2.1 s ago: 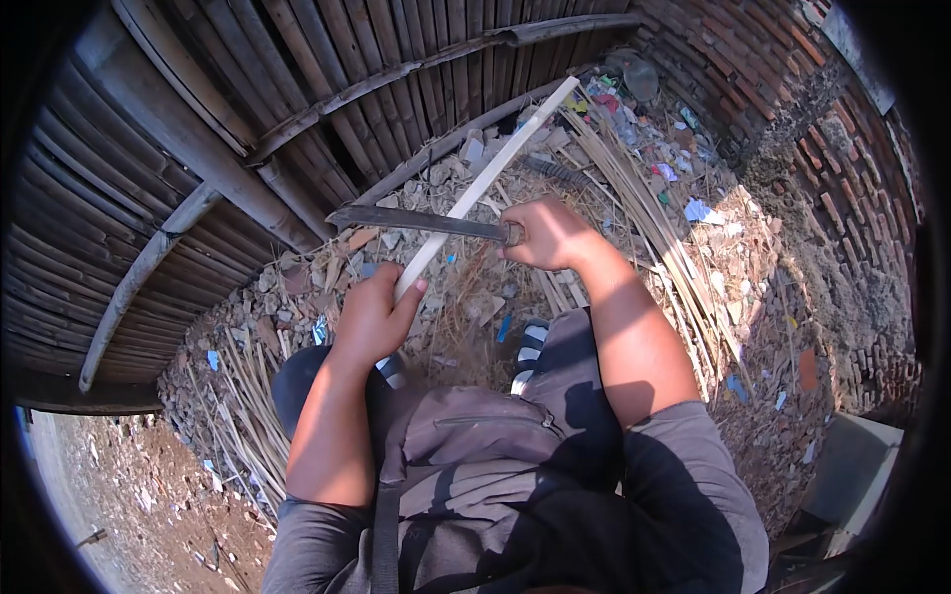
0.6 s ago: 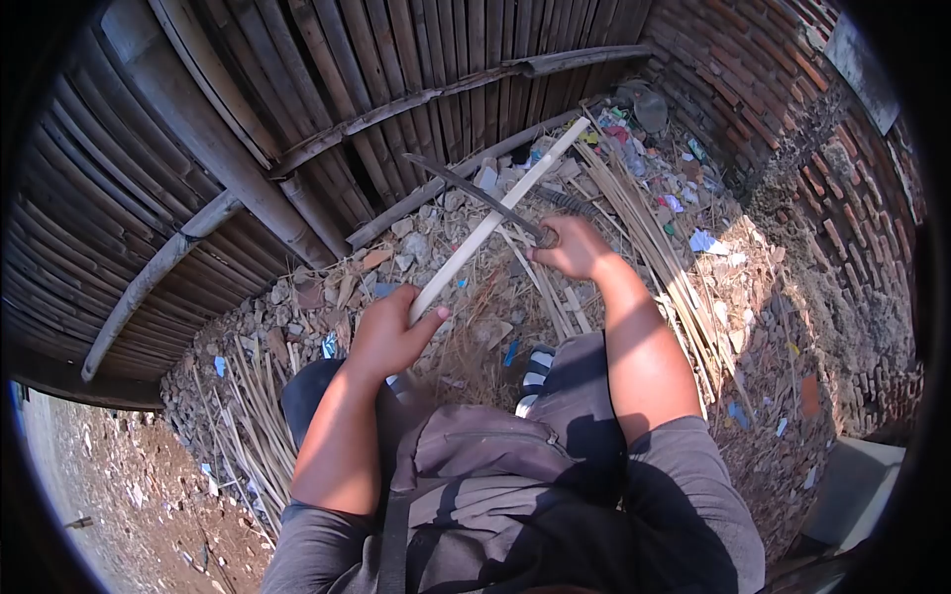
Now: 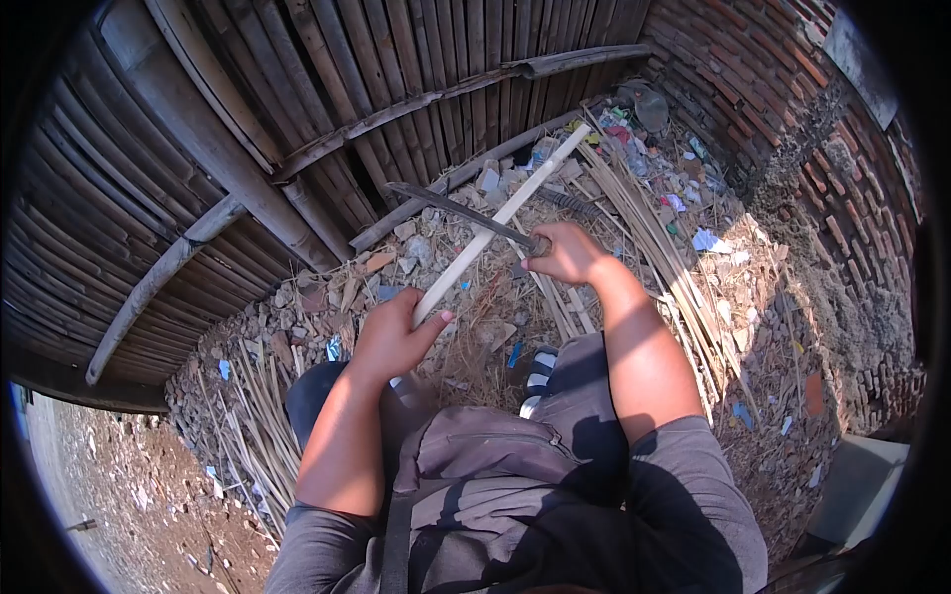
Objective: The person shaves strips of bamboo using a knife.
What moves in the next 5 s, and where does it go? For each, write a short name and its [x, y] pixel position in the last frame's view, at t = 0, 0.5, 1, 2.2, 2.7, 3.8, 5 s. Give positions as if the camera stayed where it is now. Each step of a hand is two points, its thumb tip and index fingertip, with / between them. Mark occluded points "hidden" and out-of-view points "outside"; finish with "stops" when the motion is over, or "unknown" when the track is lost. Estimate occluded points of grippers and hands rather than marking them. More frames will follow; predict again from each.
pale flat bamboo strip: [498, 221] [499, 223] [498, 225] [494, 235] [501, 247] [500, 249] [502, 241]
long dark machete knife: [474, 215] [472, 220] [471, 222] [470, 231] [466, 242] [464, 244] [481, 225]
right hand: [524, 266]/[532, 238] [526, 270]/[534, 245] [525, 271]/[531, 249] [522, 277]/[526, 253] [517, 283]/[519, 257] [517, 286]/[514, 258] [532, 271]/[536, 239]

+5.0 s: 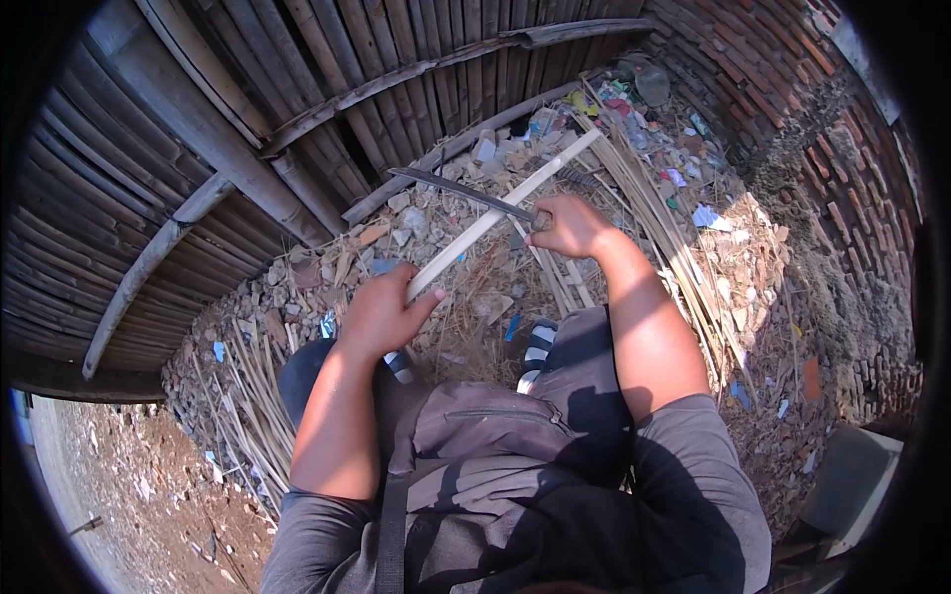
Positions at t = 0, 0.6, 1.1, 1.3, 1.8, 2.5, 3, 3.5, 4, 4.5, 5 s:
pale flat bamboo strip: [499, 209] [498, 186] [497, 183] stops
long dark machete knife: [477, 195] [482, 153] [465, 178] [477, 164] [480, 160] [463, 174] [469, 170] [477, 155] [482, 145] [478, 153] [478, 152]
right hand: [530, 241]/[534, 209] [526, 218]/[535, 195] [518, 227]/[522, 203] [527, 222]/[534, 199] [527, 221]/[534, 198] [519, 226]/[525, 201] [523, 223]/[533, 200] [521, 219]/[530, 196] stops

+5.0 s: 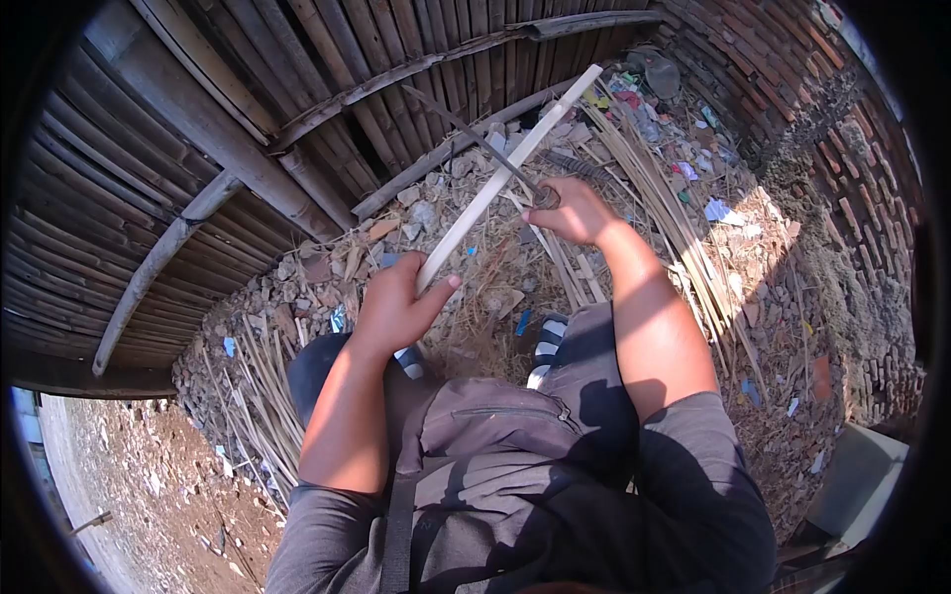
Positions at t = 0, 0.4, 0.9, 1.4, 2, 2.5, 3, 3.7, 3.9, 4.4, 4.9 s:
pale flat bamboo strip: [504, 172] [504, 169] [503, 169] [500, 165] [492, 152] [499, 163] [505, 170] [504, 159] [491, 159] [505, 173] [507, 173]
long dark machete knife: [486, 146] [489, 141] [463, 169] [457, 169] [467, 165] [476, 154] [472, 156] [431, 244] [470, 164] [468, 171] [478, 159]
left hand: [457, 282]/[431, 272] [455, 284]/[429, 277] [457, 284]/[433, 275] [457, 283]/[435, 278] [457, 275]/[433, 268] [461, 282]/[436, 276] [468, 288]/[442, 286] [472, 291]/[448, 286] [466, 290]/[443, 286] [465, 288]/[435, 285] [462, 284]/[431, 275]
right hand: [523, 214]/[537, 192] [525, 221]/[531, 197] [518, 231]/[527, 206] [510, 233]/[524, 210] [514, 230]/[524, 202] [521, 222]/[533, 197] [522, 224]/[528, 191] [509, 262]/[508, 235] [522, 219]/[531, 197] [526, 228]/[529, 198] [528, 227]/[533, 193]

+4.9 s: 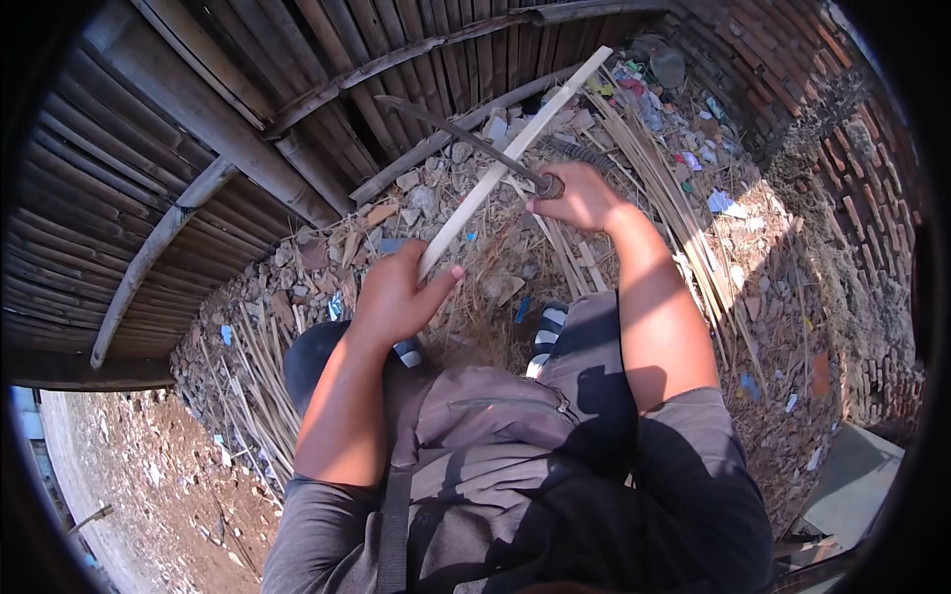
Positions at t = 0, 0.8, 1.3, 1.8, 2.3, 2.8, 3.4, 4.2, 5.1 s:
pale flat bamboo strip: [508, 157] [510, 162] [517, 169] [505, 165] [512, 172] [512, 179] [505, 171] [509, 176] [512, 191]
long dark machete knife: [478, 143] [467, 159] [448, 197] [493, 135] [463, 176] [437, 211] [452, 183] [472, 164] [461, 195]
right hand: [529, 213]/[534, 179] [528, 218]/[531, 187] [515, 241]/[520, 214] [537, 202]/[547, 173] [523, 228]/[527, 201] [507, 241]/[501, 211] [514, 233]/[518, 207] [532, 219]/[537, 189] [523, 233]/[523, 205]

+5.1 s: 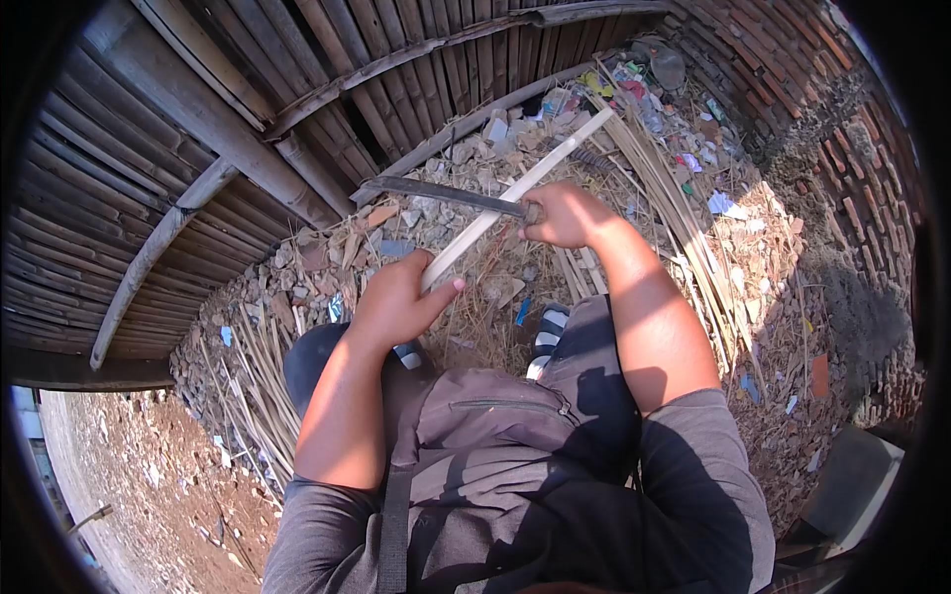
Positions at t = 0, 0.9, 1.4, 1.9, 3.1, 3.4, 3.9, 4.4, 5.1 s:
pale flat bamboo strip: [513, 193] [511, 190] [510, 174] [516, 168] [509, 172] [519, 185] [509, 170] [509, 174] [511, 182]
long dark machete knife: [462, 198] [482, 169] [499, 133] [479, 148] [499, 130] [437, 225] [453, 190] [482, 154] [473, 170]
right hand: [524, 236]/[524, 207] [537, 222]/[539, 190] [542, 205]/[553, 179] [534, 213]/[541, 185] [535, 205]/[544, 179] [513, 250]/[510, 219] [517, 241]/[522, 211] [535, 216]/[544, 188] [532, 225]/[538, 201]

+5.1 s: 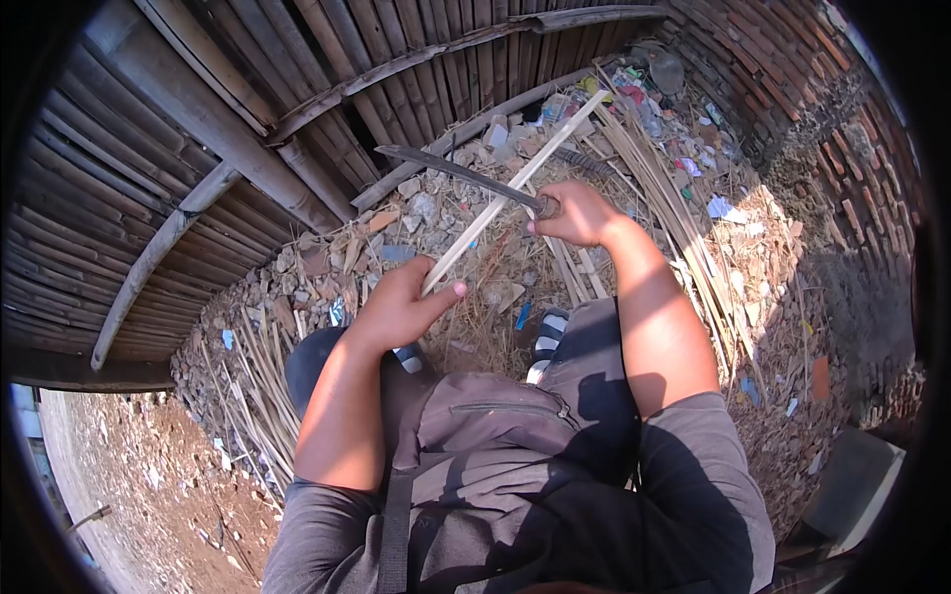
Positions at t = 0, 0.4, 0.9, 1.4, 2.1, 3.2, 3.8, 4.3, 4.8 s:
pale flat bamboo strip: [511, 187] [508, 188] [508, 190] [507, 196] [510, 210] [511, 212] [516, 203] [515, 177] [515, 174]
long dark machete knife: [474, 175] [469, 182] [468, 185] [469, 193] [460, 217] [463, 220] [476, 196] [458, 199] [468, 179]
left hand: [463, 290]/[439, 283] [460, 287]/[437, 285] [461, 289]/[436, 285] [462, 291]/[436, 283] [460, 299]/[434, 289] [464, 301]/[434, 288] [458, 293]/[430, 278] [450, 280]/[423, 268] [451, 279]/[422, 271]
right hand: [531, 230]/[538, 206] [530, 233]/[533, 207] [529, 234]/[532, 209] [528, 238]/[533, 211] [524, 251]/[521, 221] [524, 252]/[521, 221] [533, 240]/[545, 214] [526, 241]/[535, 213] [532, 228]/[539, 200]

